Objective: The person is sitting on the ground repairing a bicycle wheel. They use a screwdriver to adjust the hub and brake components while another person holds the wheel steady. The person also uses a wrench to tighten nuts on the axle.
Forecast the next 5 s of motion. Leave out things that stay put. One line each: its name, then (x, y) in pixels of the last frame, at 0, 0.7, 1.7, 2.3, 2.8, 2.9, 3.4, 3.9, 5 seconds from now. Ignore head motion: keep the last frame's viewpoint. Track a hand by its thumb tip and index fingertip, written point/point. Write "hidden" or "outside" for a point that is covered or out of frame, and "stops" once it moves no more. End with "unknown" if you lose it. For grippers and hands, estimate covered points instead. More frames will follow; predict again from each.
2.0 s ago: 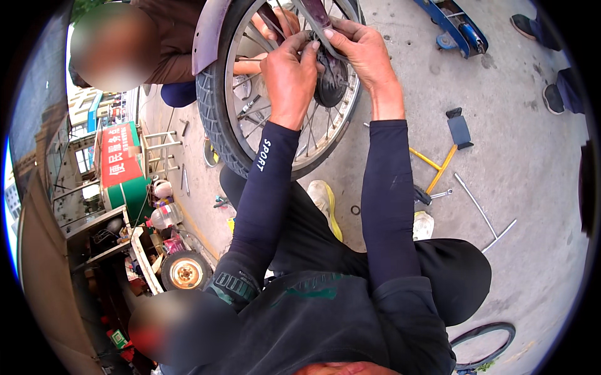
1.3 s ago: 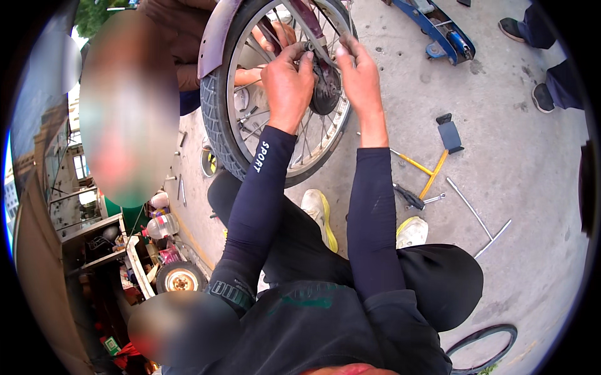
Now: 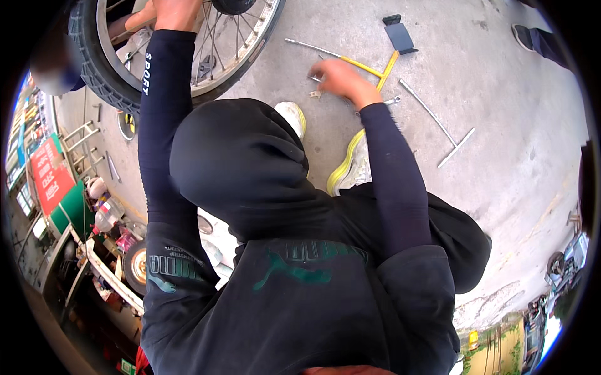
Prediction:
small metal clamp bracket: (315, 94) outside outside outside outside outside hidden hidden hidden
right hand: (322, 83)/(309, 73) outside unknown

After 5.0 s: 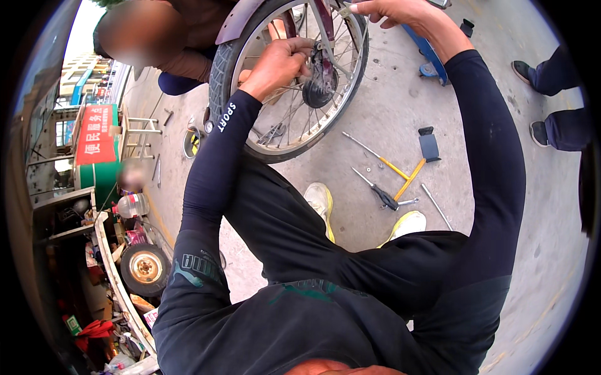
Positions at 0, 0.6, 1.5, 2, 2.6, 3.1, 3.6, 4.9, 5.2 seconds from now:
small metal clamp bracket: (345, 11) (340, 34) (334, 47) (325, 49) (321, 49) (321, 49) (319, 44) (322, 47) (317, 44)
left hand: (305, 54)/(312, 47) (302, 62)/(318, 47) (326, 64)/(322, 49) (331, 65)/(323, 57) (315, 57)/(324, 56) (323, 53)/(326, 58) (326, 54)/(327, 54) (319, 56)/(320, 50) (322, 54)/(320, 47)
right hand: (355, 9)/(357, 6) (342, 34)/(342, 30) (337, 47)/(339, 42) (325, 51)/(340, 46) (322, 65)/(322, 49) (327, 56)/(311, 36) (321, 36)/(311, 25) (320, 44)/(317, 38) (322, 39)/(311, 24)

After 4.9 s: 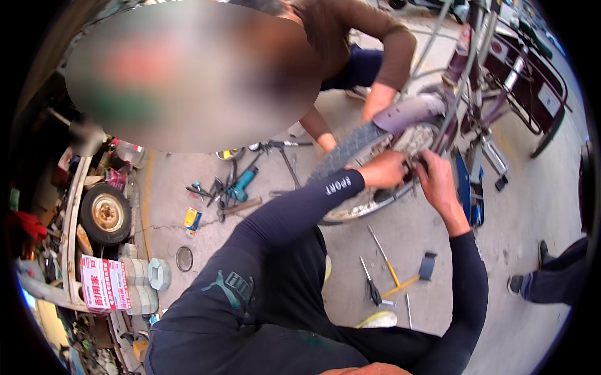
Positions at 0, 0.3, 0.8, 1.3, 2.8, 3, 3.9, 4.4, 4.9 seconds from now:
small metal clamp bracket: (411, 163) (410, 159) (414, 157) (412, 162) (402, 163) (398, 163) (402, 160) stops
left hand: (403, 166)/(405, 161) (409, 168)/(407, 160) (411, 161)/(406, 156) (407, 154)/(399, 153) (399, 166)/(395, 160) (394, 167)/(392, 156) (400, 161)/(396, 147) (400, 157)/(395, 144) (403, 160)/(402, 150)
right hand: (415, 163)/(417, 157) (419, 160)/(418, 143) (418, 160)/(420, 154) (423, 170)/(426, 160) (418, 160)/(417, 150) stops

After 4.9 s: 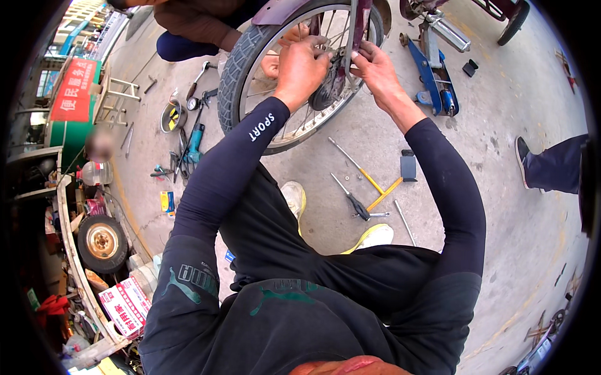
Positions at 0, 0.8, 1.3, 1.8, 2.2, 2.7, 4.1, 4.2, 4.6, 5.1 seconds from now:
left hand: (330, 55)/(327, 45) (332, 56)/(324, 43) (333, 58)/(323, 42) (334, 58)/(318, 41) (330, 50)/(319, 35) (335, 56)/(321, 41) (337, 59)/(329, 44) (335, 58)/(327, 44) (327, 51)/(320, 37) (319, 53)/(311, 39)
right hand: (352, 52)/(349, 42) (352, 52)/(348, 43) (348, 53)/(348, 44) (348, 53)/(348, 42) (347, 50)/(341, 42) (335, 76)/(353, 70) (341, 165)/(343, 165) (340, 164)/(342, 164) (365, 114)/(362, 108) (381, 122)/(391, 117)

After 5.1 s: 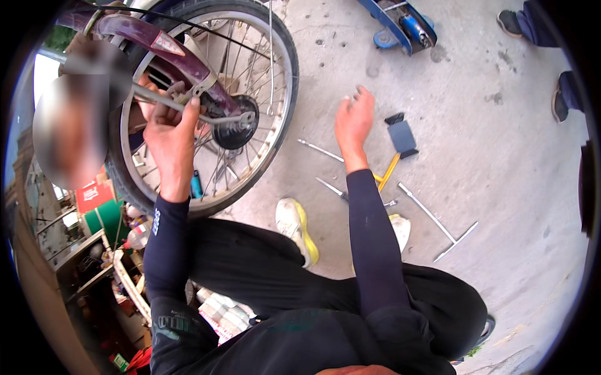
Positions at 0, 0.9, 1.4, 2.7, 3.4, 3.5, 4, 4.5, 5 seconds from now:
small metal clamp bracket: (204, 84) (207, 85) (205, 82) (219, 81) (223, 80) (220, 79) hidden hidden hidden
small metal bolt: hidden (329, 50) (222, 88) (204, 96) (202, 97) (201, 97) (210, 94) hidden hidden
left hand: (193, 98)/(182, 85) (199, 97)/(187, 84) (192, 97)/(185, 84) (207, 95)/(197, 77) (204, 94)/(201, 77) (202, 94)/(200, 78) (209, 91)/(205, 73) (211, 83)/(217, 68) (220, 75)/(226, 63)
right hand: (347, 95)/(357, 83) (332, 51)/(331, 47) (232, 88)/(225, 82) (225, 85)/(223, 78) (225, 87)/(223, 78) (224, 87)/(222, 76) (229, 81)/(235, 74) (237, 75)/(246, 66) (237, 71)/(256, 74)

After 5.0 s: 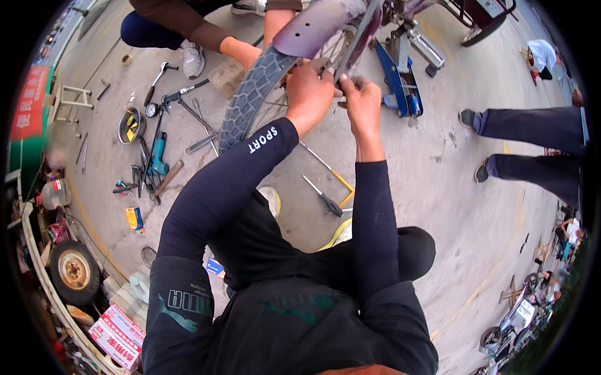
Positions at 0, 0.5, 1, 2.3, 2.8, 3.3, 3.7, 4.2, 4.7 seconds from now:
black-handled screwdriver: (323, 197) (323, 197) (323, 197) (332, 196) (398, 123) (392, 127) (391, 123) (410, 120) (419, 120)
small metal clamp bracket: hidden hidden (339, 74) (337, 81) (332, 66) stops
left hand: (329, 67)/(327, 60) (326, 67)/(327, 62) (327, 66)/(324, 59) (334, 86)/(319, 59) (333, 77)/(314, 55) (330, 72)/(315, 56) (330, 73)/(314, 55) (327, 73)/(313, 55) (324, 74)/(311, 53)
right hand: (343, 74)/(342, 82) (342, 72)/(335, 79) (339, 74)/(341, 76) (338, 207)/(346, 200) (385, 140)/(393, 123) (375, 143)/(381, 129) (374, 141)/(383, 125) (390, 132)/(399, 113) (405, 120)/(405, 114)

